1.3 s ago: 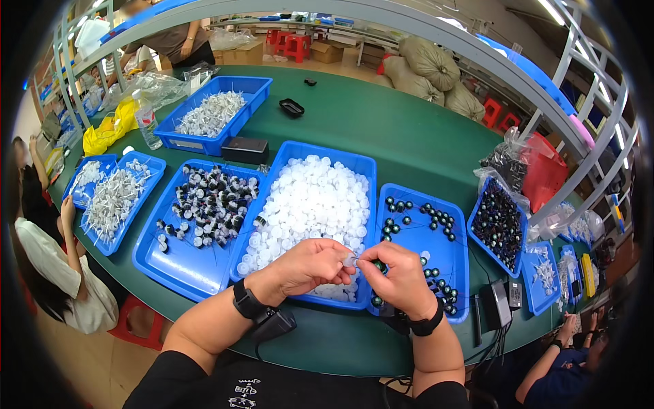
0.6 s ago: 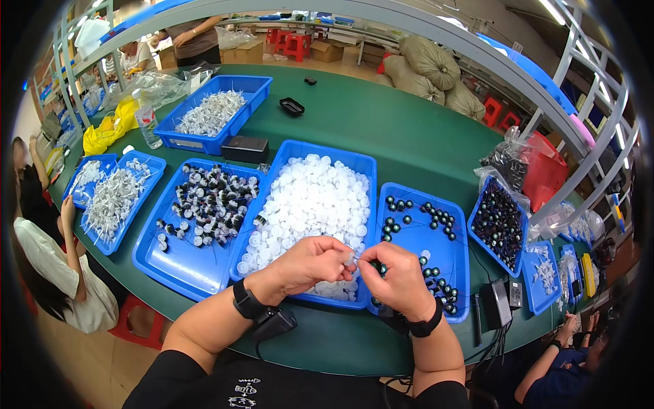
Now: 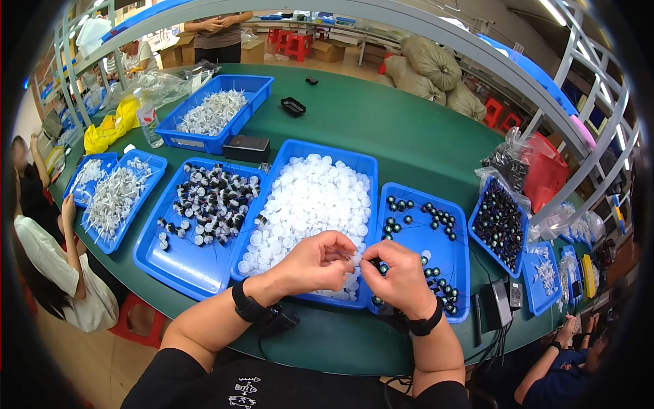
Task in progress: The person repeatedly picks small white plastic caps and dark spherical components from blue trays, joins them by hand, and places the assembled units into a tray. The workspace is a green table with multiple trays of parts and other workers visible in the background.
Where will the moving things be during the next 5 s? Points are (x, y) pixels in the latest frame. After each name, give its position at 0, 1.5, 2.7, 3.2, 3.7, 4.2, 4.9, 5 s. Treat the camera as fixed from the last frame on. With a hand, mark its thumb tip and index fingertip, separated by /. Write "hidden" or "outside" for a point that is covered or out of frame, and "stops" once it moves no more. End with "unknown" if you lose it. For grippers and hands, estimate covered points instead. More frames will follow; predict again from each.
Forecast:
white plastic cap: (355, 259) (362, 259) (350, 253) (351, 260) (350, 258) (352, 261) (366, 245) (364, 245)
dark spherical component with wires: (380, 267) (374, 261) (359, 255) (361, 259) (358, 259) (359, 261) (359, 245) (356, 247)
left hand: (348, 264)/(355, 257) (352, 263)/(352, 269) (343, 261)/(342, 268) (343, 268)/(340, 276) (345, 263)/(342, 275) (347, 266)/(340, 275) (342, 257)/(349, 236) (352, 264)/(357, 238)
right hand: (365, 263)/(367, 260) (365, 270)/(365, 252) (359, 266)/(357, 247) (355, 270)/(352, 249) (363, 267)/(358, 250) (362, 269)/(360, 252) (376, 241)/(366, 226) (376, 241)/(363, 225)

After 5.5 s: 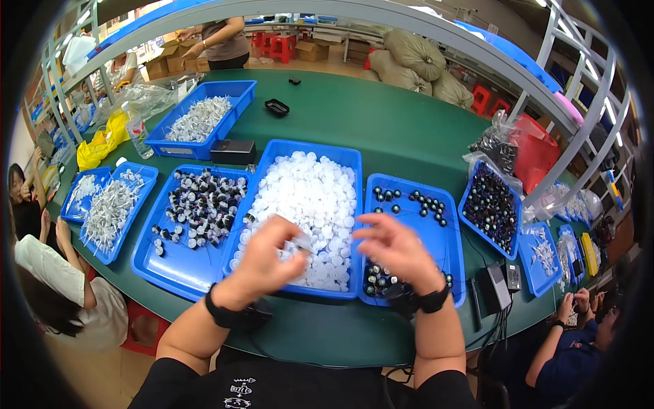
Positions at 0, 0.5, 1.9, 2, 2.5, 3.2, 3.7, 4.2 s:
dark spherical component with wires: hidden hidden (356, 231) (356, 236) (354, 238) (354, 248) (356, 240) (377, 241)
left hand: (303, 253)/(300, 238) (310, 250)/(318, 242) (343, 236)/(353, 228) (348, 241)/(357, 232) (354, 240)/(365, 239) (355, 248)/(355, 253) (353, 245)/(354, 246) (332, 249)/(344, 232)
right hand: (360, 244)/(359, 223) (376, 263)/(374, 253) (363, 234)/(363, 230) (362, 235)/(362, 232) (355, 246)/(360, 221) (357, 252)/(357, 244) (363, 244)/(360, 230) (374, 226)/(367, 220)

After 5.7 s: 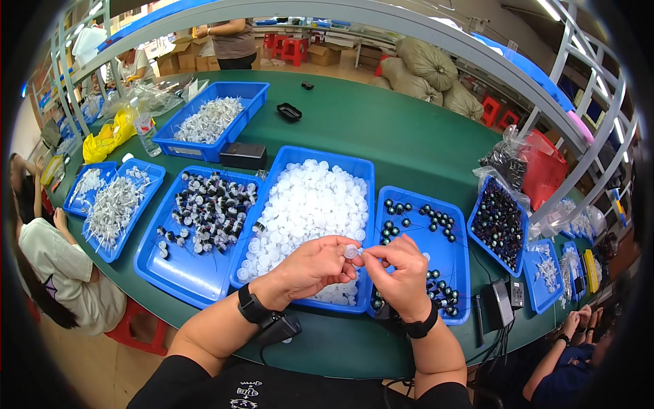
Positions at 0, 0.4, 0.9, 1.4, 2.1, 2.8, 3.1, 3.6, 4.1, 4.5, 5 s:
dark spherical component with wires: (385, 263) (385, 264) (384, 263) (385, 263) (387, 264) (392, 263) (387, 270) (403, 266) (394, 263) (391, 264) (386, 264)
left hand: (345, 259)/(358, 246) (348, 256)/(358, 247) (347, 255)/(357, 248) (359, 256)/(367, 252) (351, 257)/(360, 250) (357, 253)/(363, 247) (355, 251)/(356, 245) (341, 241)/(342, 230) (346, 257)/(359, 244) stops

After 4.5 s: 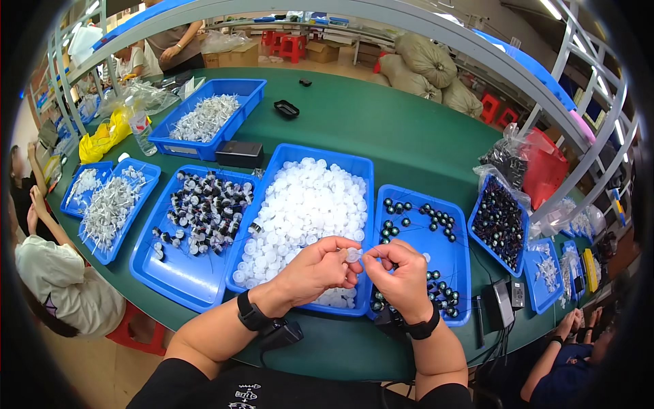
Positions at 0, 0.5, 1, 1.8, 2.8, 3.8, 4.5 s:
left hand: (346, 256)/(359, 248) (349, 257)/(358, 249) (346, 253)/(354, 245) (347, 270)/(357, 247) (346, 255)/(358, 253) (346, 256)/(353, 255) (344, 262)/(353, 259)

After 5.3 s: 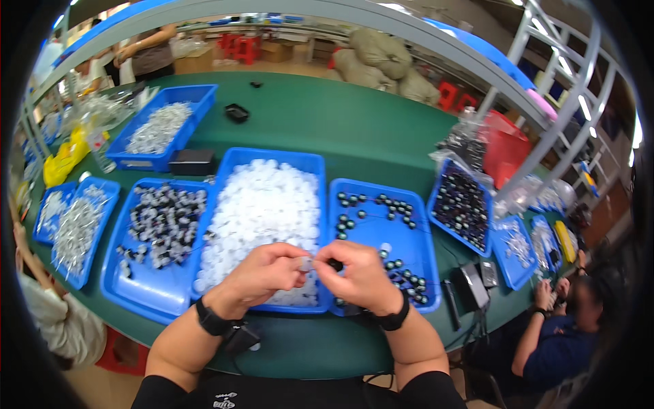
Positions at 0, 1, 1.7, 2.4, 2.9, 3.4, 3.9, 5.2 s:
white plastic cap: (306, 264) (296, 261) (308, 261) (312, 258) (315, 261) (318, 256) (318, 253) (304, 261)
dark spherical component with wires: (334, 265) (327, 264) (338, 261) (334, 260) (334, 262) (346, 253) (336, 248) (312, 259)
left hand: (298, 261)/(307, 257) (289, 258)/(297, 253) (300, 258)/(310, 254) (306, 260)/(313, 252) (309, 260)/(316, 255) (310, 260)/(308, 256) (307, 258)/(308, 255) (298, 266)/(297, 269)
right hand: (318, 264)/(320, 261) (315, 264)/(316, 260) (320, 259)/(323, 260) (322, 260)/(325, 259) (322, 261)/(325, 259) (330, 254)/(331, 254) (327, 261)/(323, 239) (314, 270)/(308, 250)

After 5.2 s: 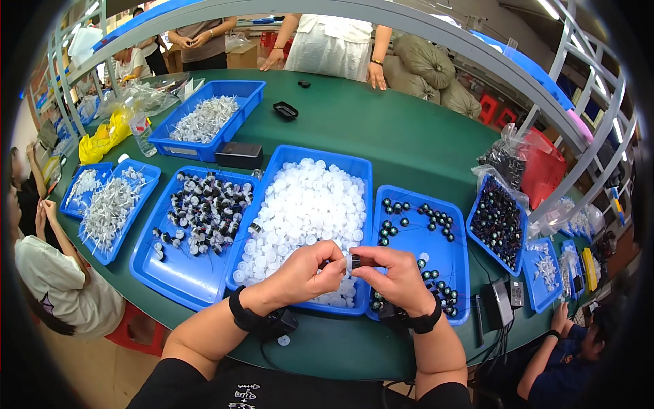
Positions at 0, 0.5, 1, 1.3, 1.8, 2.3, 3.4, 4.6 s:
left hand: (342, 266)/(339, 270) (343, 269)/(343, 273) (343, 273)/(343, 277) (346, 274)/(345, 276) (343, 268)/(342, 266) (348, 267)/(347, 269) (350, 273)/(348, 260) (294, 263)/(296, 255)
right hand: (356, 272)/(353, 251) (358, 272)/(354, 252) (357, 275)/(356, 255) (358, 276)/(357, 255) (356, 271)/(355, 248) (359, 268)/(360, 250) (349, 259)/(346, 278) (397, 273)/(395, 262)

